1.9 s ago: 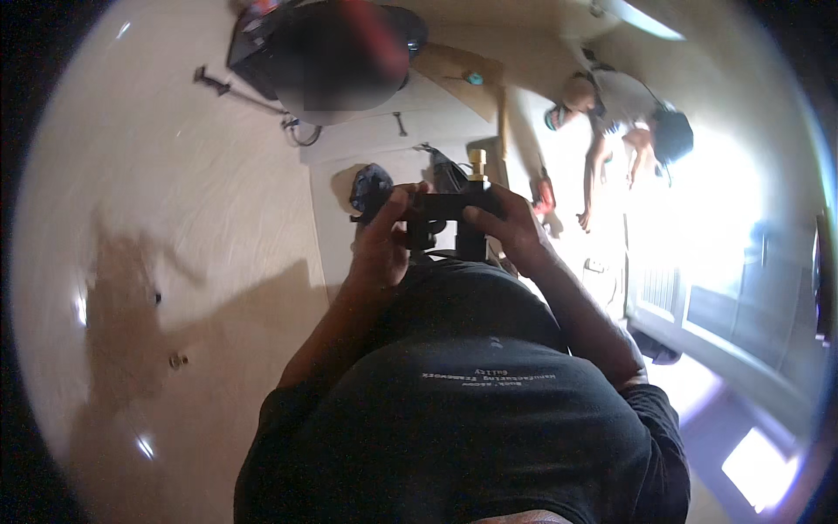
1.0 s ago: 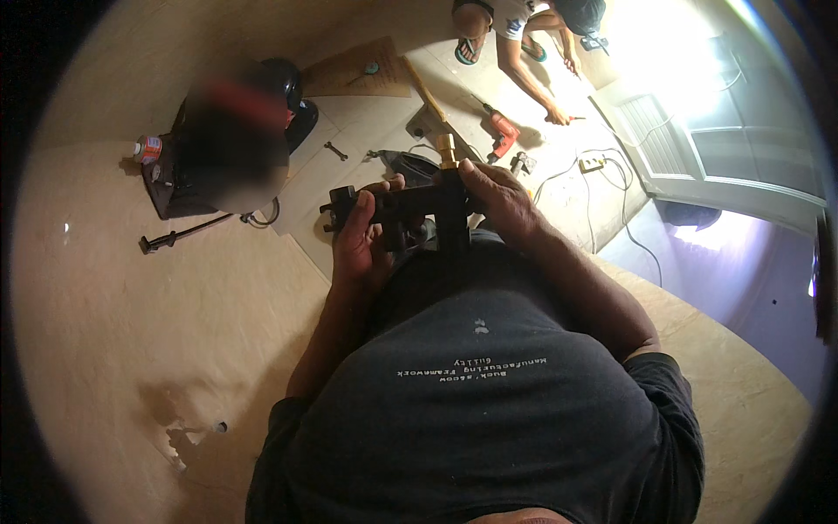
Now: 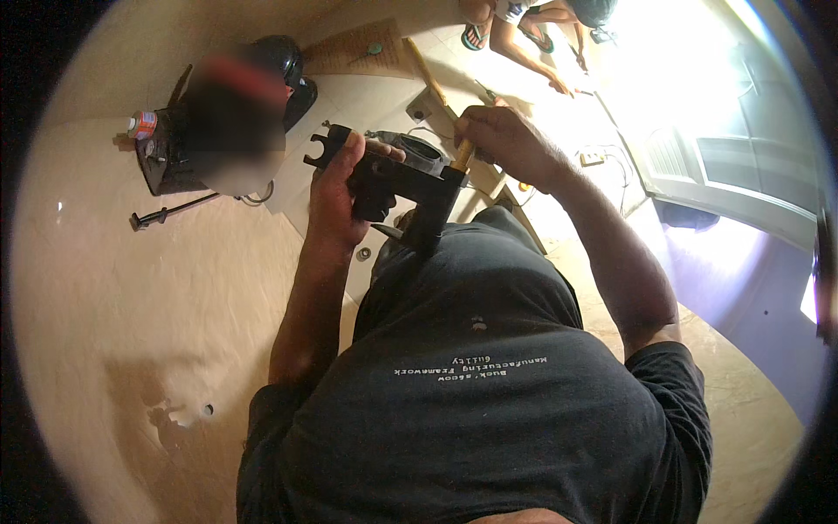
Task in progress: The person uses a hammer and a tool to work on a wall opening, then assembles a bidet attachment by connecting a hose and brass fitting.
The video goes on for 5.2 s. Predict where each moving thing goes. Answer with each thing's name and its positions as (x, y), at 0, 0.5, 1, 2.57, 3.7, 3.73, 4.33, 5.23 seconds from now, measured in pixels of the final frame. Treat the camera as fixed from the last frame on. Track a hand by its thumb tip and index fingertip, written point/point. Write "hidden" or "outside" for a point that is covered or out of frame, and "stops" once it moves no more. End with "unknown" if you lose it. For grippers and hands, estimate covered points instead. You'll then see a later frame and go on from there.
black mixer faucet with brass fitting: (399, 183) (399, 198) (398, 193) (395, 195) (394, 207) (394, 207) (394, 213) (417, 202)
left hand: (348, 136)/(380, 145) (342, 154)/(379, 159) (343, 154)/(382, 159) (366, 167)/(379, 160) (346, 179)/(373, 177) (346, 179)/(373, 177) (345, 184)/(373, 182) (370, 168)/(398, 171)
right hand: (460, 124)/(459, 139) (447, 131)/(463, 161) (445, 141)/(447, 151) (466, 177)/(445, 165) (446, 217)/(442, 192) (446, 217)/(442, 192) (445, 224)/(442, 199) (468, 218)/(459, 206)

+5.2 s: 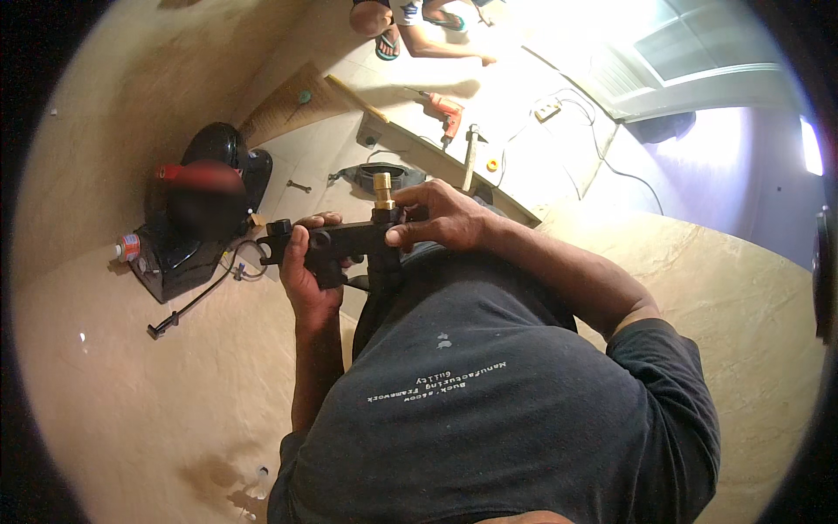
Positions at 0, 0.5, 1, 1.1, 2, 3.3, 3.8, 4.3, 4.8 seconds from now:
black mixer faucet with brass fitting: (343, 242) (373, 193) (452, 156) (457, 149) (397, 154) (379, 160) (379, 173) (363, 217) (365, 221)
left hand: (293, 231)/(318, 222) (326, 178)/(344, 172) (413, 132)/(422, 127) (418, 124)/(425, 120) (367, 132)/(398, 143) (382, 146)/(381, 152) (385, 157)/(381, 165) (357, 200)/(359, 206) (360, 204)/(365, 209)
right hand: (388, 239)/(387, 227) (424, 186)/(415, 186) (488, 157)/(474, 155) (494, 158)/(483, 146) (419, 177)/(433, 150) (532, 165)/(563, 156) (532, 161)/(561, 152) (526, 156)/(553, 146) (519, 155)/(545, 145)

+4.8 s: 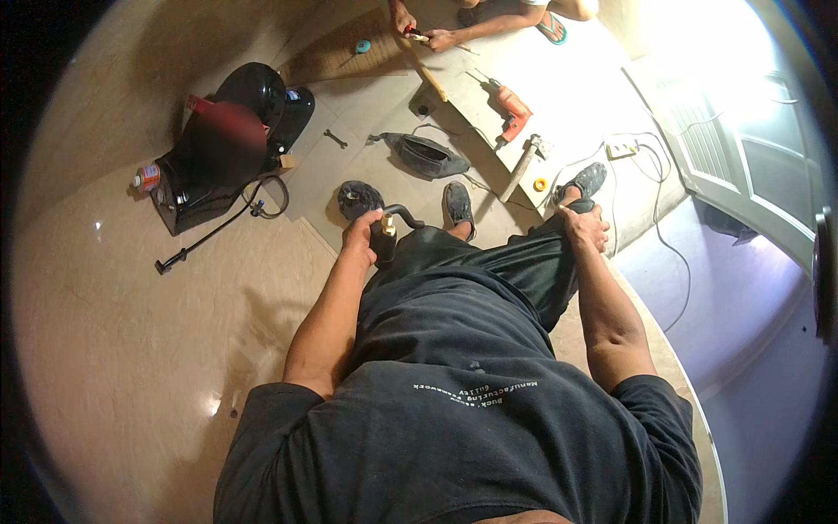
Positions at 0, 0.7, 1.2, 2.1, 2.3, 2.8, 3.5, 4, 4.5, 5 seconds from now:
black mixer faucet with brass fitting: (377, 227) (379, 218) (385, 210) (377, 173) (376, 158) (393, 142) (479, 188) (487, 196) (533, 161) (510, 163)
whittled wooden stick: (445, 43) (445, 43) (445, 43) (491, 175) (496, 215) (502, 231) (523, 265) (538, 202) (547, 215) (553, 201)
left hand: (377, 208)/(381, 213) (383, 198)/(385, 203) (386, 195)/(387, 199) (394, 162)/(386, 162) (400, 153)/(387, 152) (410, 147)/(390, 141) (491, 172)/(479, 171) (491, 176)/(489, 178) (539, 148)/(530, 153) (511, 148)/(507, 153)
right hand: (564, 209)/(598, 207) (562, 209)/(597, 208) (543, 194)/(564, 165) (457, 182)/(456, 158) (459, 213)/(462, 199) (456, 221)/(467, 221) (537, 244)/(537, 237) (559, 189)/(555, 182) (557, 200)/(554, 198) (560, 192)/(555, 186)

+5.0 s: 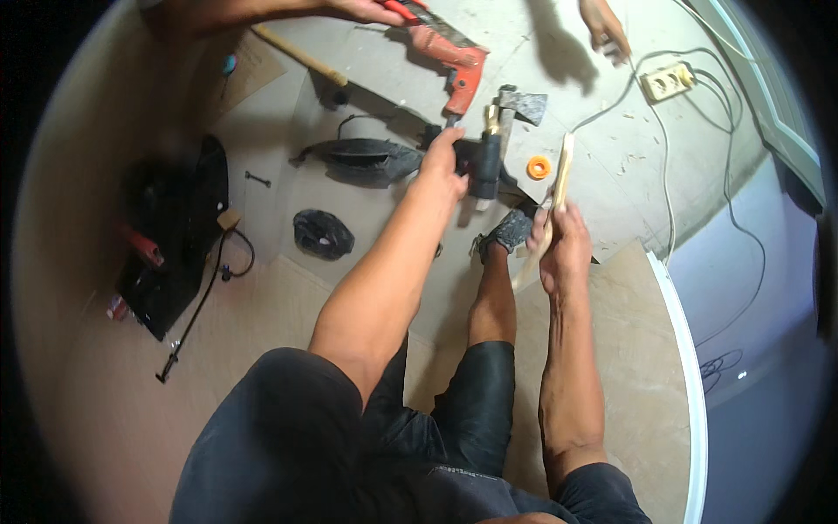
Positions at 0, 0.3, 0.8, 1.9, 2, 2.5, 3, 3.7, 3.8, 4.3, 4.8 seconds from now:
black mixer faucet with brass fitting: (469, 151) (381, 204) (361, 247) (341, 243) (338, 244) (344, 243) (331, 249) stops
whittled wooden stick: (554, 214) (533, 120) hidden hidden hidden hidden hidden hidden hidden hidden hidden
left hand: (461, 128)/(461, 134) (370, 185)/(374, 192) (345, 232)/(351, 239) (330, 233)/(328, 244) (330, 233)/(325, 246) (336, 238)/(328, 244) (363, 290)/(361, 288) (406, 359)/(412, 360) (404, 364)/(417, 365) (366, 411)/(373, 406) (347, 420)/(352, 418)
right hand: (560, 208)/(550, 193) (521, 121)/(512, 111) (511, 136)/(511, 129) (521, 297)/(532, 292) (522, 297)/(533, 291) (524, 299)/(534, 291) (530, 293)/(539, 290) (479, 364)/(486, 334) (487, 353)/(492, 327) (521, 282)/(527, 270) (427, 301)/(429, 290)

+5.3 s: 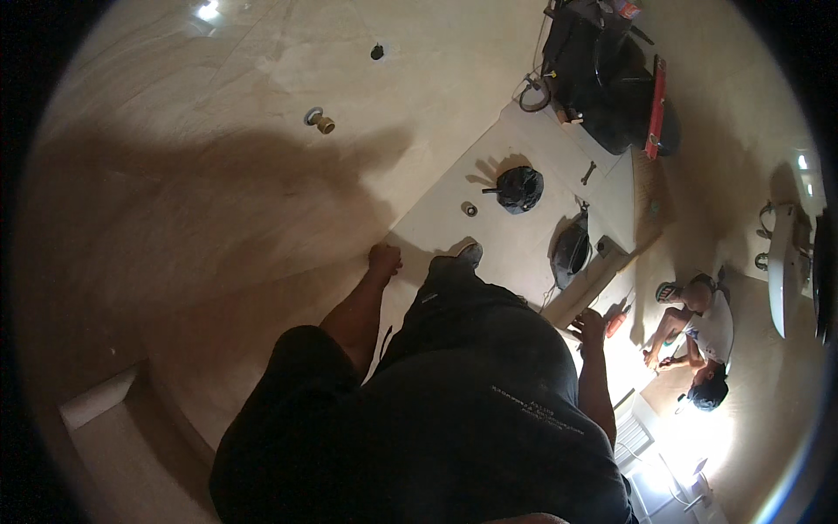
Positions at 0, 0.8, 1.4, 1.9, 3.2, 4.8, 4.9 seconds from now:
left hand: (398, 250)/(397, 256) (427, 218)/(424, 225) (458, 188)/(451, 192) (460, 201)/(453, 201) (489, 223)/(481, 219) (573, 217)/(565, 216) (576, 219)/(568, 217)
right hand: (582, 313)/(582, 309) (570, 345)/(570, 343) (546, 363)/(543, 364) (539, 358)/(536, 360) (553, 370)/(548, 368) (566, 381)/(560, 379) (565, 382)/(559, 380)

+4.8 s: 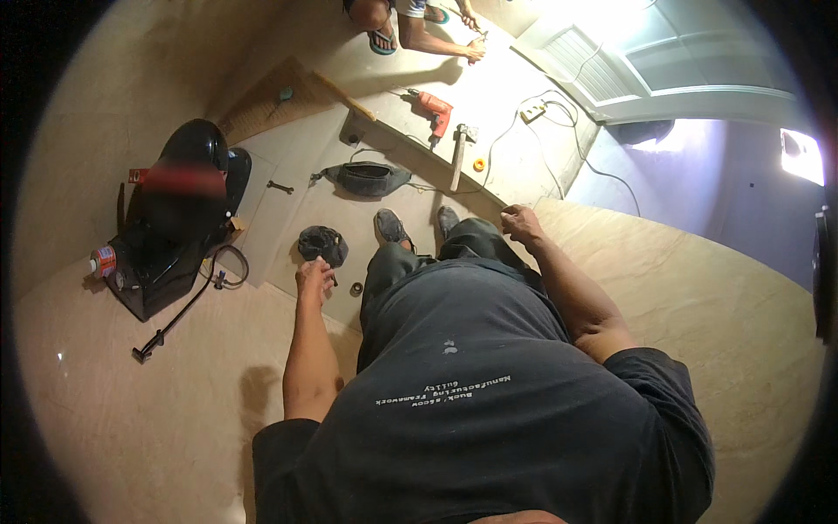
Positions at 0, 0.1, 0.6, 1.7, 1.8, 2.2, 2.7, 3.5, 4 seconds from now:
left hand: (321, 257)/(324, 261) (321, 253)/(324, 256) (353, 261)/(354, 265) (356, 255)/(356, 259) stops
right hand: (502, 214)/(501, 214) (503, 216)/(503, 215) (531, 196)/(529, 194) (523, 188)/(521, 187) (522, 188)/(520, 187) (523, 190)/(521, 189) (521, 193)/(520, 192) (522, 191)/(520, 191) (518, 198)/(517, 198)

